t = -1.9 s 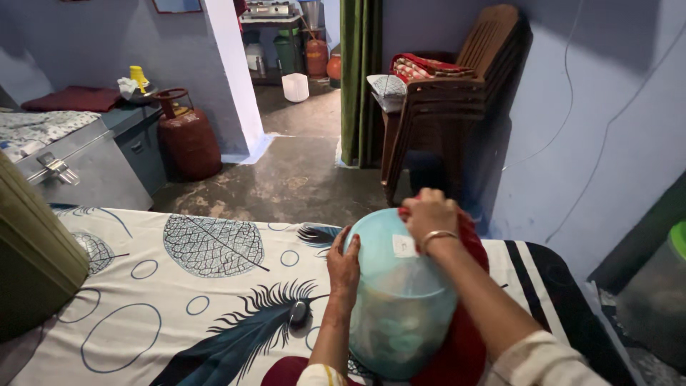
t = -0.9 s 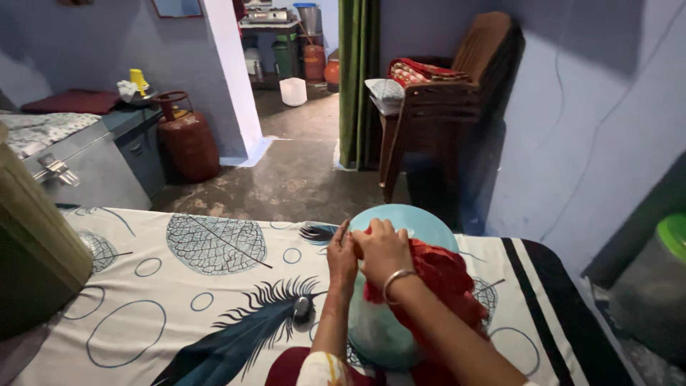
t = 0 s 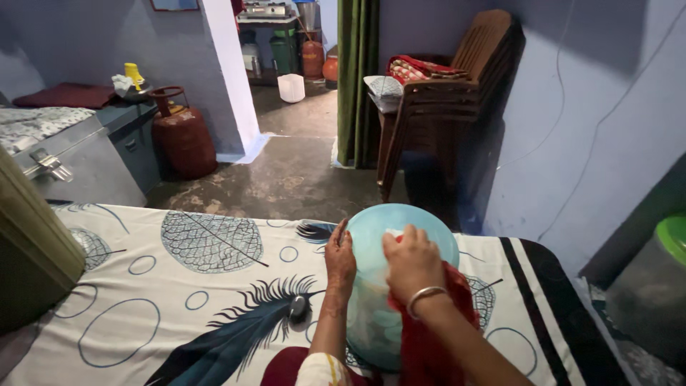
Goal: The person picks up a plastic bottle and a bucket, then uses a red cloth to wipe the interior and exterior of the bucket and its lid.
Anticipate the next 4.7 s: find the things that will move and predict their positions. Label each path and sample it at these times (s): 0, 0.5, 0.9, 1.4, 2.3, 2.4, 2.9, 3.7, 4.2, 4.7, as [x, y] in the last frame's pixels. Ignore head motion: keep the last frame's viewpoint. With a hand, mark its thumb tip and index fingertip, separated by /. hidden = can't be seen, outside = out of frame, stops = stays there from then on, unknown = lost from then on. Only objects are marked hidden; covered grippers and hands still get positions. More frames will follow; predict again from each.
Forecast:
translucent light blue plastic bucket: [384, 289] [383, 288] [384, 285] [392, 302] [393, 290] [394, 290] [406, 287] [391, 295] [411, 300] [402, 290]
red cloth: [434, 327] [432, 313] [438, 305] [448, 305] [451, 263] [452, 268] [462, 325] [458, 318] [479, 342] [459, 340]
left hand: [347, 232]/[347, 220] [355, 235]/[355, 223] [349, 232]/[349, 220] [354, 236]/[355, 226] [353, 230]/[354, 218] [353, 230]/[353, 219] [357, 232]/[356, 223] [344, 229]/[348, 225] [370, 235]/[357, 230] [356, 239]/[346, 227]
right hand: [395, 256]/[391, 248] [410, 215]/[414, 207] [395, 214]/[399, 203] [372, 264]/[372, 256] [369, 237]/[367, 226] [373, 248]/[369, 238] [420, 216]/[417, 206] [413, 287]/[385, 280] [471, 274]/[440, 263] [467, 253]/[462, 247]

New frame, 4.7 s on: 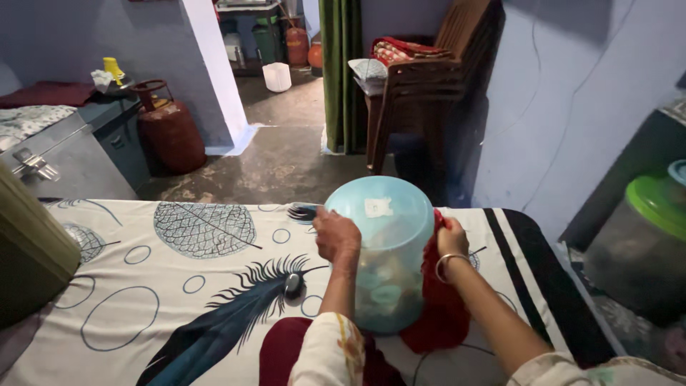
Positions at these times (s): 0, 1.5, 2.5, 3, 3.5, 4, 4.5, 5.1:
translucent light blue plastic bucket: [384, 257] [371, 258] [373, 254] [368, 260] [357, 257] [361, 245] [371, 237] [366, 235]
red cloth: [437, 300] [419, 297] [425, 310] [424, 267] [423, 281] [406, 291] [377, 240] [410, 231]
left hand: [337, 211]/[328, 202] [316, 208]/[313, 213] [318, 203]/[318, 212] [345, 198]/[339, 199] [412, 268]/[394, 237] [397, 277]/[393, 250] [373, 239]/[350, 233] [417, 230]/[376, 232]
right hand: [443, 221]/[438, 216] [425, 244]/[420, 247] [428, 258]/[430, 273] [427, 208]/[419, 213] [401, 198]/[404, 198] [375, 203]/[387, 184] [385, 183]/[398, 173] [411, 171]/[413, 172]

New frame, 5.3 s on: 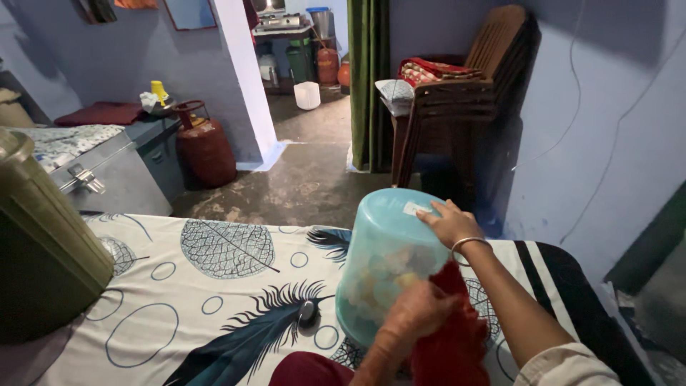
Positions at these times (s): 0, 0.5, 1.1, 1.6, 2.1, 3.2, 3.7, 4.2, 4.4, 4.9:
translucent light blue plastic bucket: [392, 268] [382, 275] [374, 247] [380, 240] [377, 256] [420, 286] [439, 295] [506, 339] [531, 344] [552, 347]
round light blue lid: hidden hidden hidden hidden hidden hidden [346, 305] [380, 309] [389, 308] [440, 286]
red cloth: [450, 327] [434, 310] [407, 297] [425, 309] [418, 294] [425, 312] [415, 304] [478, 335] [483, 342] [484, 355]
left hand: [456, 306]/[433, 306] [429, 284]/[409, 271] [345, 225]/[331, 223] [378, 259]/[366, 248] [382, 219]/[364, 209] [385, 237]/[375, 237] [394, 232]/[398, 238] [469, 263]/[456, 252] [471, 265]/[456, 253] [472, 277]/[455, 262]
right hand: [420, 214]/[435, 202] [409, 220]/[433, 212] [398, 213]/[421, 201] [410, 210]/[434, 198] [412, 217]/[438, 204] [446, 220]/[454, 229] [483, 233]/[489, 244] [549, 235]/[548, 254] [509, 247]/[540, 240] [588, 276]/[609, 294]

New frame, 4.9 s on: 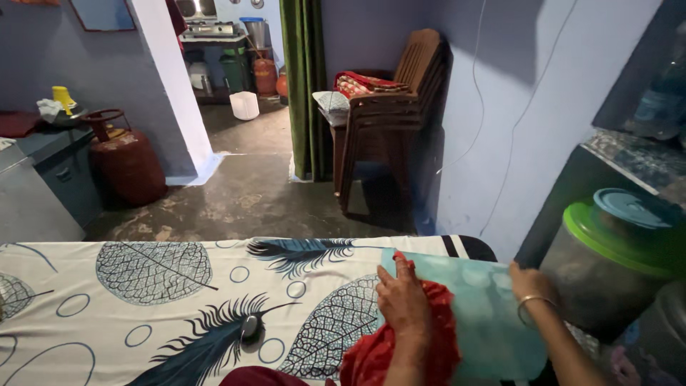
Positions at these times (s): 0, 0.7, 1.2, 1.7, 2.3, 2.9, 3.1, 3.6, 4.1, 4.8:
translucent light blue plastic bucket: [469, 316] [413, 305] [439, 317] [431, 326] [428, 334] outside outside [444, 334] [431, 292] [425, 347]
round light blue lid: [384, 281] [330, 257] [371, 258] [444, 266] [437, 260] [417, 259] [417, 259] [444, 251] [440, 241] [428, 251]
red cloth: [423, 338] [362, 323] [365, 343] [407, 356] [386, 373] [489, 320] [490, 318] [497, 328] [495, 327] [493, 342]
left hand: [410, 268]/[395, 257] [353, 234]/[347, 226] [446, 258]/[438, 241] [548, 332]/[542, 312] [517, 358]/[525, 343] [436, 217]/[434, 218] [429, 202]/[423, 210] [383, 235]/[377, 252] [380, 222]/[372, 237] [372, 224]/[350, 243]
right hand: [505, 260]/[522, 274] [453, 258]/[454, 277] [473, 275]/[477, 287] [487, 231]/[483, 258] [469, 225]/[480, 232] [482, 206]/[451, 229] [463, 243]/[451, 243] [476, 236]/[492, 223] [496, 219]/[496, 229] [491, 232]/[505, 243]

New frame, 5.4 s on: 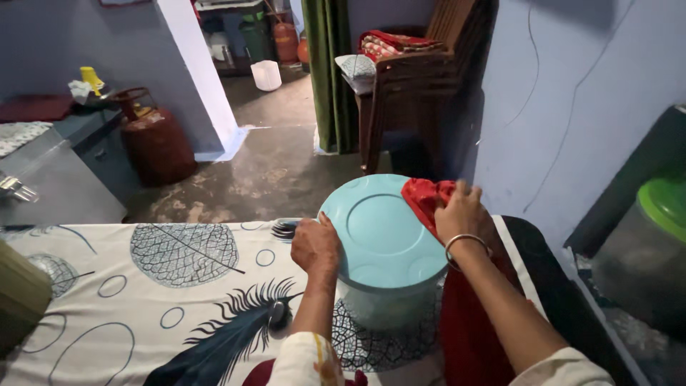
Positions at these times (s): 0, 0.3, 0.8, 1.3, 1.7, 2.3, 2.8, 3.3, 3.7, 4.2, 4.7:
translucent light blue plastic bucket: [388, 303] [383, 307] [361, 325] [365, 329] [367, 326] [359, 304] [362, 310] [328, 320] [359, 323] [351, 330] outside
round light blue lid: [386, 229] [385, 233] [380, 226] [382, 241] [386, 231] [386, 220] [372, 226] [375, 218] [375, 223] [375, 231] [391, 255]
red cloth: [466, 289] [458, 297] [446, 290] [448, 267] [426, 302] [419, 311] [421, 311] [423, 301] [417, 287] [416, 300] [436, 310]
left hand: [322, 210]/[314, 228] [322, 216]/[316, 232] [311, 216]/[319, 220] [326, 236]/[333, 238] [325, 223]/[322, 225] [322, 211]/[321, 206] [310, 220]/[305, 221] [309, 226]/[306, 231] [322, 217]/[312, 230] [318, 216]/[303, 242] [333, 213]/[318, 236]
right hand: [438, 199]/[463, 193] [422, 214]/[397, 187] [383, 265]/[354, 246] [394, 218]/[394, 217] [414, 258]/[417, 220] [418, 270]/[385, 245] [432, 249]/[412, 225] [360, 267]/[350, 239] [425, 218]/[455, 196] [411, 221]/[449, 216] [445, 219]/[473, 223]

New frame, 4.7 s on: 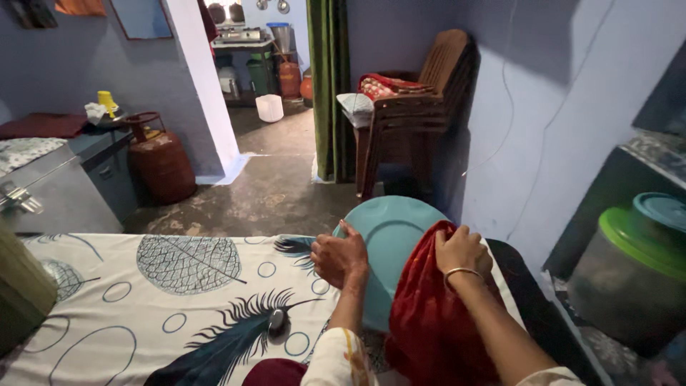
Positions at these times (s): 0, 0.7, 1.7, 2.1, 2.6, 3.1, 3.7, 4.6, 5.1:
translucent light blue plastic bucket: [377, 339] hidden hidden hidden hidden hidden hidden hidden [380, 277]
round light blue lid: [391, 257] [391, 289] [435, 290] [443, 293] [444, 297] [447, 268] [441, 252] [445, 259] [459, 255]
red cloth: [431, 313] [440, 302] hidden hidden hidden hidden hidden hidden hidden
left hand: [342, 222]/[327, 243] [366, 220]/[352, 235] [422, 206]/[413, 214] [434, 210]/[425, 218] [440, 211]/[428, 219] [438, 196]/[429, 208] [439, 183]/[428, 196] [399, 203]/[411, 218] [387, 211]/[401, 226]
right hand: [439, 231]/[463, 236] [436, 223]/[424, 221] [447, 206]/[421, 226] [451, 223]/[442, 244] [455, 230]/[447, 250] [472, 247]/[466, 261] [475, 244]/[467, 253] [416, 184]/[424, 195] [430, 161]/[438, 180]

